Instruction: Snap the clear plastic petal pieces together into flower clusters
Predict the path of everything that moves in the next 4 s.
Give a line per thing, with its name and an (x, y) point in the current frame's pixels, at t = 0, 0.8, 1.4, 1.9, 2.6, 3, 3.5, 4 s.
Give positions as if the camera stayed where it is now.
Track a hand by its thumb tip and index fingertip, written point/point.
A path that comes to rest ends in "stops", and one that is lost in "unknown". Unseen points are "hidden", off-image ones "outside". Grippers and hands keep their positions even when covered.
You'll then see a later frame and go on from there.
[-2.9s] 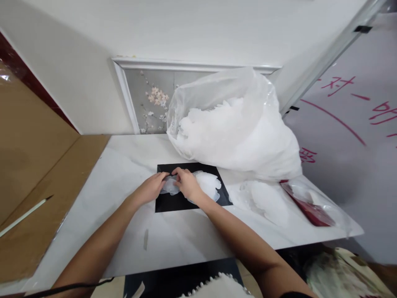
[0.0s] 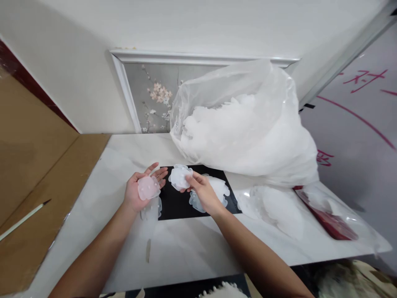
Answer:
small bunch of clear plastic petals: (180, 177) (181, 200) (190, 199) (193, 201) (190, 198) (196, 199) stops
left hand: (149, 173)/(158, 164) (159, 171)/(166, 169) (158, 186)/(160, 183) unknown
right hand: (185, 174)/(180, 177) (171, 189)/(173, 195) (182, 189)/(173, 179) (184, 188)/(175, 179) (178, 180)/(178, 184) (186, 176)/(184, 179) (187, 177)/(187, 179) (195, 184)/(201, 189)

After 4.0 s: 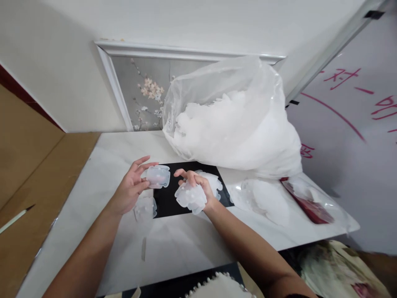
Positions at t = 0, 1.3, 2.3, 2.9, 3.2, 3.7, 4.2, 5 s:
small bunch of clear plastic petals: (191, 197) (186, 198) (186, 203) (174, 203) (173, 203) (181, 208) hidden hidden
left hand: (154, 179)/(150, 158) (146, 202)/(142, 199) (144, 173)/(141, 165) (148, 180)/(150, 166) (145, 179)/(152, 166) (151, 172)/(160, 171) (153, 172)/(159, 173) (192, 187)/(203, 176)
right hand: (189, 181)/(195, 186) (180, 175)/(185, 189) (174, 179)/(171, 177) (167, 193)/(159, 179) (167, 193)/(158, 188) (170, 180)/(177, 194) (185, 120)/(187, 124) (198, 193)/(199, 173)

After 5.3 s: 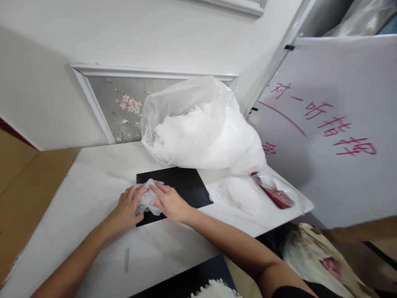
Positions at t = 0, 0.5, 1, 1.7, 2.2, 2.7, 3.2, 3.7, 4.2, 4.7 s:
small bunch of clear plastic petals: hidden hidden (159, 186) (165, 177) (161, 185) (161, 184) (160, 185) (181, 193) (182, 195) (187, 194)
left hand: (144, 207)/(152, 190) (155, 195)/(157, 186) (161, 203)/(168, 195) (142, 183)/(138, 189) (151, 185)/(154, 183) (153, 191)/(150, 184) (148, 185)/(147, 177) (128, 174)/(146, 172) (153, 191)/(156, 186) (151, 187)/(152, 192)
right hand: (152, 202)/(151, 185) (162, 186)/(161, 187) (169, 177)/(164, 182) (172, 178)/(172, 175) (169, 186)/(167, 190) (168, 185)/(170, 170) (168, 185)/(169, 175) (171, 185)/(168, 178) (168, 179)/(169, 181) (173, 176)/(172, 181)

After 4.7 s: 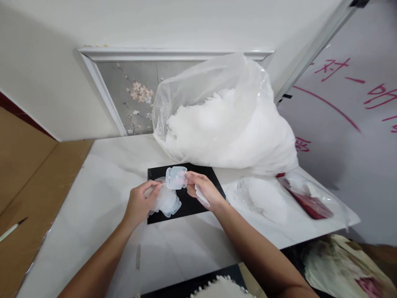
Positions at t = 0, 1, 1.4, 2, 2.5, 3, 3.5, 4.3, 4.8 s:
small bunch of clear plastic petals: (202, 195) (183, 196) (185, 198) (194, 196) (189, 198) (191, 198) (199, 197) (196, 193) (194, 193)
left hand: (161, 185)/(163, 189) (155, 179)/(154, 185) (157, 179)/(162, 186) (159, 185)/(163, 182) (153, 179)/(157, 180) (168, 199)/(166, 182) (159, 187)/(160, 179) (144, 175)/(153, 167) (143, 175)/(153, 167)
right hand: (186, 174)/(184, 179) (175, 193)/(170, 177) (176, 186)/(175, 188) (181, 184)/(187, 181) (175, 188)/(173, 181) (178, 182)/(181, 184) (185, 178)/(186, 177) (186, 173)/(186, 175) (188, 173)/(187, 174)

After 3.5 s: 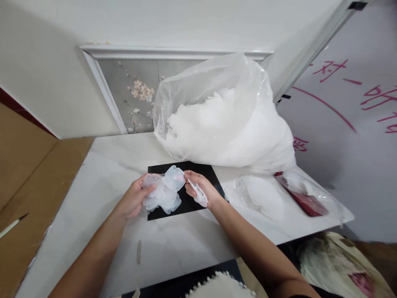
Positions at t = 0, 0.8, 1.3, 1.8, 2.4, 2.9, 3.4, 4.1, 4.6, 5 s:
large pile of clear plastic petals: (166, 199) (166, 199) (166, 199) (166, 199) (166, 199) (166, 199) (166, 199) (166, 199) (166, 199) (158, 200)
small bunch of clear plastic petals: (198, 194) (196, 190) (194, 190) (183, 201) (192, 198) (188, 209) (192, 198) (193, 197) hidden hidden
left hand: (159, 184)/(160, 177) (144, 173)/(153, 165) (144, 173)/(153, 164) (151, 174)/(166, 172) (140, 169)/(156, 164) (134, 168)/(154, 162) (135, 168)/(157, 166) (136, 169)/(161, 168) (146, 180)/(147, 171) (157, 207)/(157, 179)
right hand: (185, 175)/(186, 175) (186, 171)/(186, 172) (188, 171)/(187, 172) (172, 183)/(172, 184) (181, 175)/(183, 180) (171, 194)/(177, 192) (185, 176)/(177, 170) (186, 170)/(175, 176) (176, 111)/(182, 118) (176, 114)/(181, 105)

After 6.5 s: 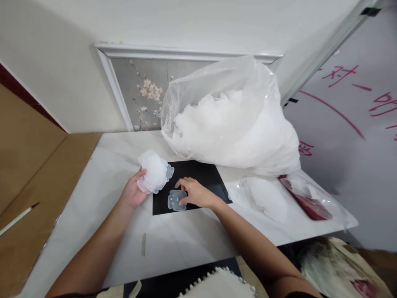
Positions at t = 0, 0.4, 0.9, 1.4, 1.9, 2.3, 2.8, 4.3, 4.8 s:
large pile of clear plastic petals: (154, 172) (153, 172) (154, 171) (155, 171) (157, 172) (161, 174) stops
clear plastic petal piece: (177, 200) (175, 190) (187, 181) (178, 178) (179, 178) (188, 184) (182, 186) (178, 192) (188, 199)
left hand: (148, 169)/(151, 159) (142, 166)/(149, 164) (139, 166)/(147, 165) (141, 167)/(148, 164) (142, 168)/(150, 165) (147, 169)/(155, 167) (152, 170)/(158, 169) (155, 179)/(153, 162) (162, 181)/(157, 166)
right hand: (179, 204)/(177, 191) (177, 190)/(175, 180) (188, 172)/(191, 176) (192, 160)/(180, 168) (193, 159)/(181, 168) (183, 179)/(188, 179) (176, 184)/(180, 177) (178, 193)/(186, 191) (176, 183)/(180, 182)

